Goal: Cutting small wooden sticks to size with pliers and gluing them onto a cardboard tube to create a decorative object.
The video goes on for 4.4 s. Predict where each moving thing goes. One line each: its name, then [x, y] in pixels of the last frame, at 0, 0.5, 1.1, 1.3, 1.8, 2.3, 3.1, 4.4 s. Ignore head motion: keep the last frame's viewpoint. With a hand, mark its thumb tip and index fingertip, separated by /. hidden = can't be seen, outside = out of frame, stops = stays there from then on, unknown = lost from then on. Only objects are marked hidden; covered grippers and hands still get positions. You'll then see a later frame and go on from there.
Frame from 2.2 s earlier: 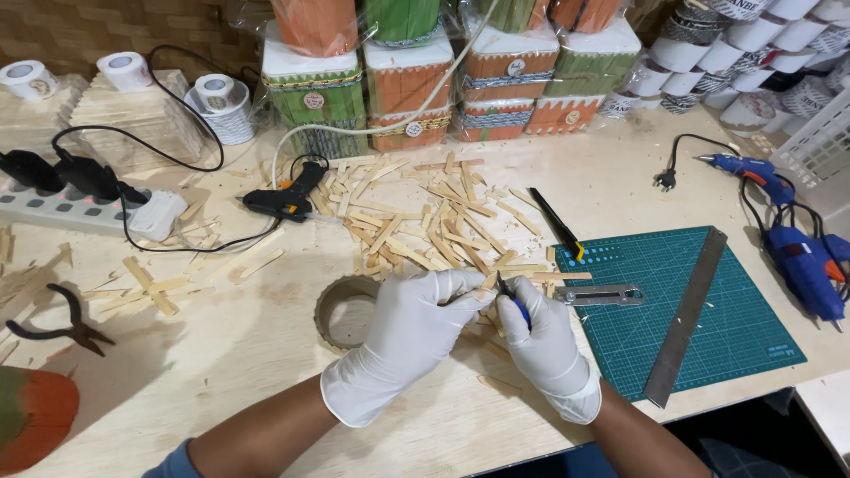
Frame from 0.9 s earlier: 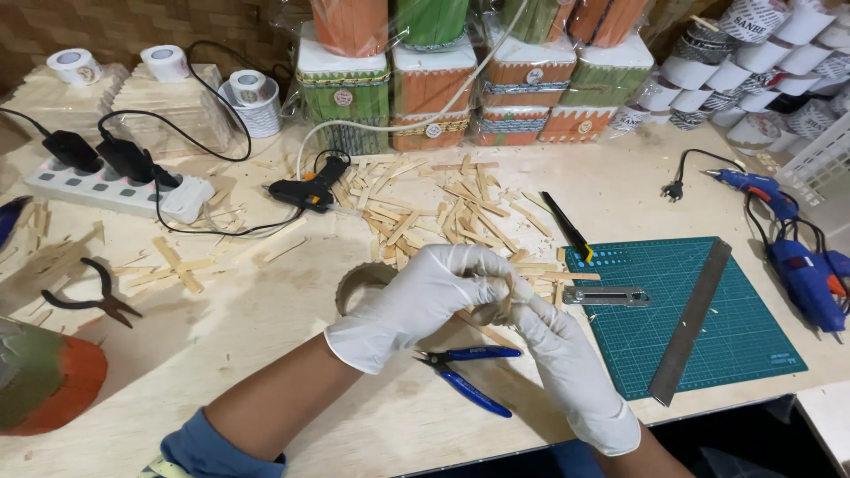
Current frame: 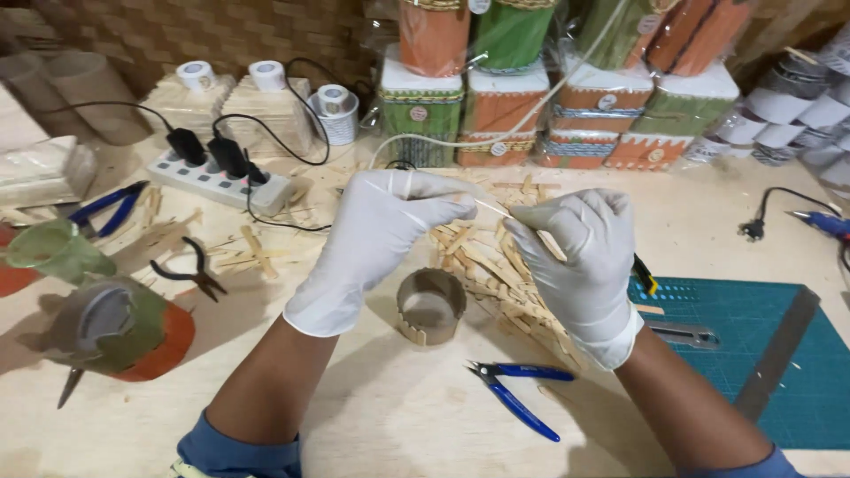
black hot glue gun: [385, 199] [387, 204] [427, 144] [540, 138] [544, 202] [508, 208] stops
pointed wooden stick: [489, 207] [405, 173] [447, 192] [446, 199] [449, 192] [452, 185] stops
left hand: [477, 211]/[474, 192] [392, 169]/[385, 160] [434, 196]/[430, 183] [457, 206]/[454, 194] [455, 187]/[453, 185] [435, 192]/[436, 187] stops
right hand: [507, 217]/[517, 222] [414, 189]/[414, 169] [436, 179]/[431, 134] [518, 178]/[521, 144] [528, 225]/[527, 211] [513, 225]/[496, 230] [519, 225]/[503, 232] [512, 222]/[498, 245]

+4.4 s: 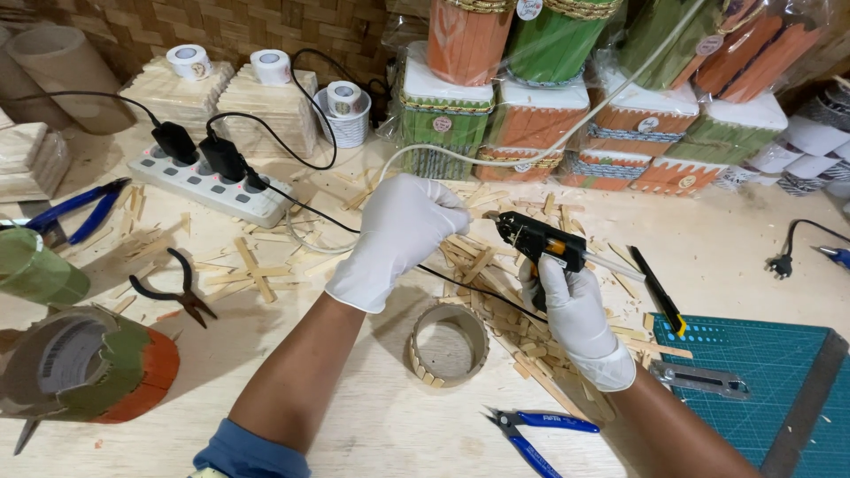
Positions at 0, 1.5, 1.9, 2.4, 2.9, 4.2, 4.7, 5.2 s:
black hot glue gun: [537, 242] [489, 219] stops
cardboard tube with glued sticks: [448, 344] [448, 344] [448, 344] [448, 344] [451, 343] [536, 388] stops
pointed wooden stick: [483, 215] [503, 249] [546, 327] [587, 353] [599, 355] [560, 417] [555, 419] [564, 427]
left hand: [460, 225]/[464, 221] [477, 250]/[476, 244] [525, 319]/[526, 300] [490, 378]/[506, 260] [448, 403]/[450, 277] [545, 446]/[526, 337] [542, 450]/[522, 337] [551, 458]/[529, 341]
right hand: [541, 254]/[522, 277] [534, 228]/[510, 228] [566, 334]/[561, 330] [597, 371]/[597, 367] [608, 381]/[609, 375] [583, 444]/[598, 440] [570, 445]/[585, 433] [569, 434]/[587, 448]

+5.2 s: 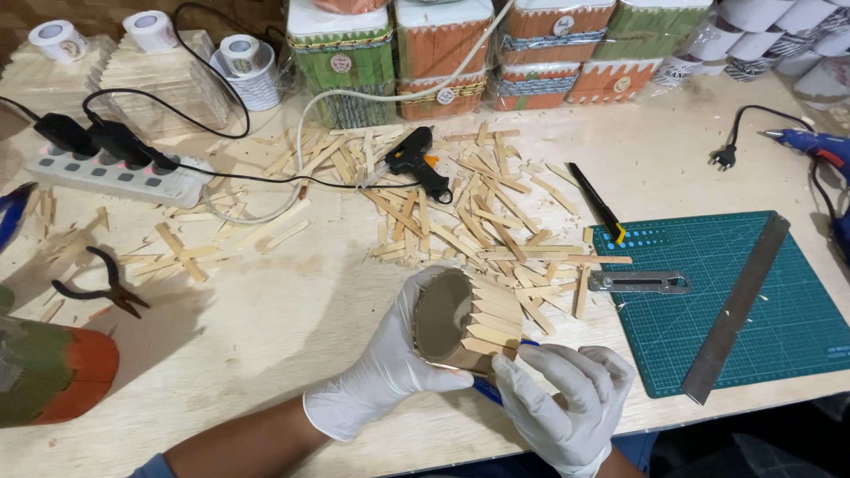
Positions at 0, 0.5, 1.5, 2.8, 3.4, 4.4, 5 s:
pointed wooden stick: [487, 348] [488, 355] [486, 353] [479, 348] [471, 329] [474, 333] [468, 327]
left hand: [474, 378]/[453, 272] [468, 383]/[451, 277] [468, 382]/[460, 277] [466, 381]/[467, 276] [464, 364]/[474, 272] [465, 367]/[469, 269] [458, 363]/[471, 276]
right hand: [497, 354]/[505, 363] [496, 357]/[498, 362] [529, 369]/[522, 357] [526, 370]/[515, 362] [523, 361]/[518, 350] [507, 376]/[512, 353] [510, 376]/[511, 349]

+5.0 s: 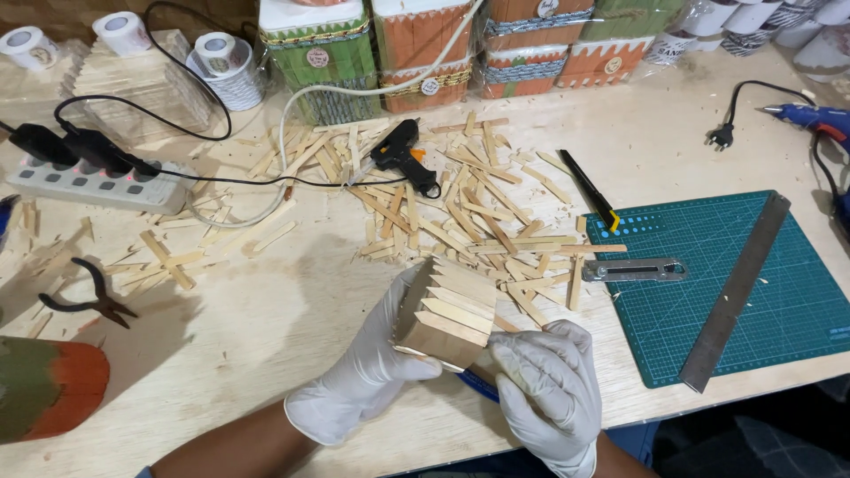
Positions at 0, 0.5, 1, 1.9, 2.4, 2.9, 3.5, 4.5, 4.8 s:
cardboard tube with glued sticks: [445, 315] [446, 316] [447, 316] [453, 316] [315, 220] [347, 277] [398, 269] [372, 291] [372, 291]
pointed wooden stick: [452, 328] [451, 328] [457, 335] [481, 347] hidden hidden [423, 283] hidden hidden
pointed wooden stick: hidden hidden hidden hidden hidden hidden hidden [395, 133] [383, 107]
short flat wooden stick: hidden hidden [527, 383] [561, 353] hidden hidden hidden hidden hidden
left hand: [439, 367]/[455, 274] [437, 369]/[448, 271] [448, 375]/[453, 266] [461, 378]/[434, 262] [342, 261]/[302, 186] [357, 333]/[343, 236] [405, 327]/[397, 219] [363, 177]/[363, 150] [403, 136]/[394, 116]
right hand: [498, 375]/[498, 347] [486, 378]/[490, 350] [505, 371]/[510, 351] [529, 338]/[533, 325] [610, 324]/[615, 313] [636, 309]/[652, 303] [538, 327]/[546, 312] [417, 156]/[417, 144] [400, 134]/[407, 126]

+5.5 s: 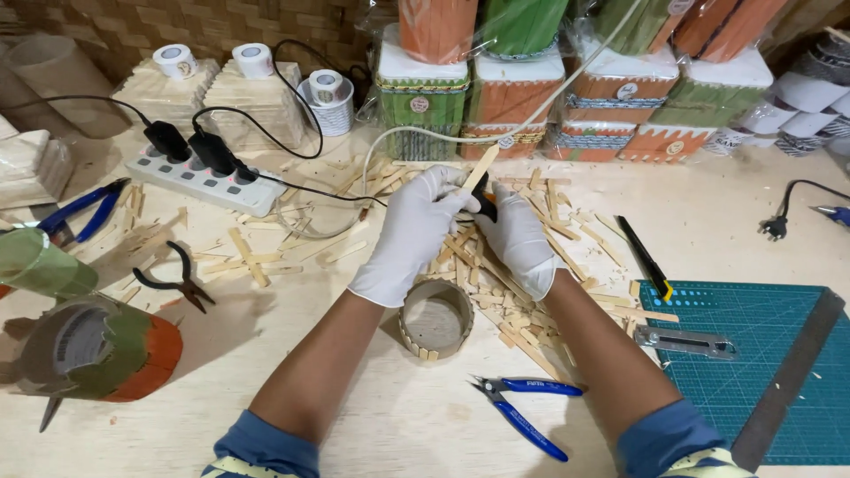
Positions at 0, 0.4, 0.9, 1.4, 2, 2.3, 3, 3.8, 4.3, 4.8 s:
black hot glue gun: [482, 197] [502, 170] [530, 151] [515, 158] [513, 159] [513, 159] [514, 159] [512, 159] [500, 165] [483, 187]
pointed wooden stick: [479, 170] [452, 139] [433, 142] [452, 154] [451, 155] [453, 156] [452, 156] [450, 155] [446, 158] [428, 122]
left hand: [467, 190]/[471, 183] [442, 169]/[440, 157] [426, 166]/[425, 159] [437, 174]/[439, 174] [435, 178]/[434, 172] [433, 177]/[433, 169] [436, 178]/[437, 171] [434, 178]/[435, 172] [435, 181]/[435, 175] [415, 154]/[415, 141]
right hand: [473, 218]/[489, 186] [501, 195]/[511, 182] [516, 175]/[523, 189] [501, 179]/[514, 204] [498, 180]/[513, 206] [497, 181]/[514, 208] [502, 189]/[508, 205] [499, 187]/[510, 205] [488, 186]/[504, 196] [492, 211]/[505, 195]

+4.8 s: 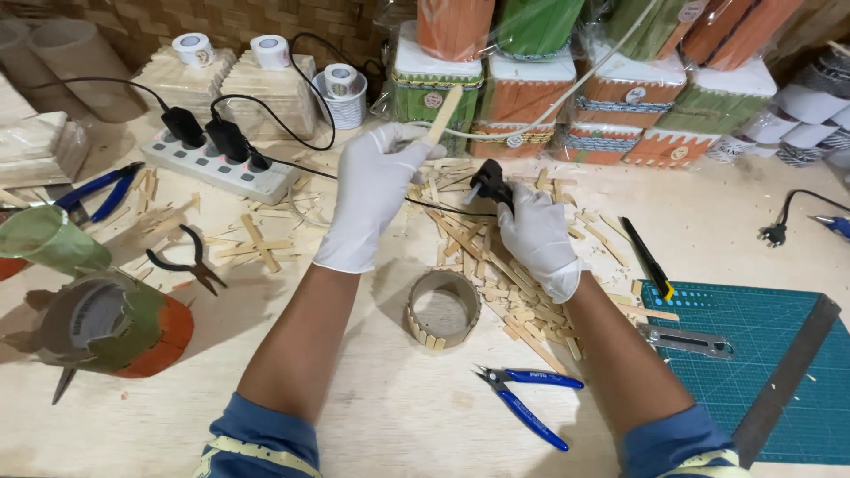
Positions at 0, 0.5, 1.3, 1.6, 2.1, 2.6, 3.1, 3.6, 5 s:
cardboard tube with glued sticks: [442, 309] [442, 309] [449, 314] [449, 309] [527, 360] [519, 352] [520, 346] [519, 345] [422, 262]
pointed wooden stick: [445, 116] [496, 154] [697, 291] [665, 349] [582, 374] [540, 376] [538, 369] [534, 369] [455, 268]
short flat wooden stick: hidden hidden hidden hidden [659, 457] hidden hidden hidden [598, 350]
left hand: [431, 146]/[431, 134] [486, 180]/[482, 168] [447, 368]/[464, 250] [462, 358]/[450, 255] [536, 381]/[535, 310] [521, 370]/[515, 304] [528, 378]/[512, 297] [528, 387]/[520, 303] [446, 281]/[423, 223]
right hand: [500, 208]/[512, 193] [498, 197]/[499, 178] [677, 304]/[661, 285] [649, 360]/[654, 339] [603, 423]/[625, 419] [561, 401]/[571, 391] [559, 393]/[564, 385] [557, 389]/[561, 385] [614, 370]/[603, 381]

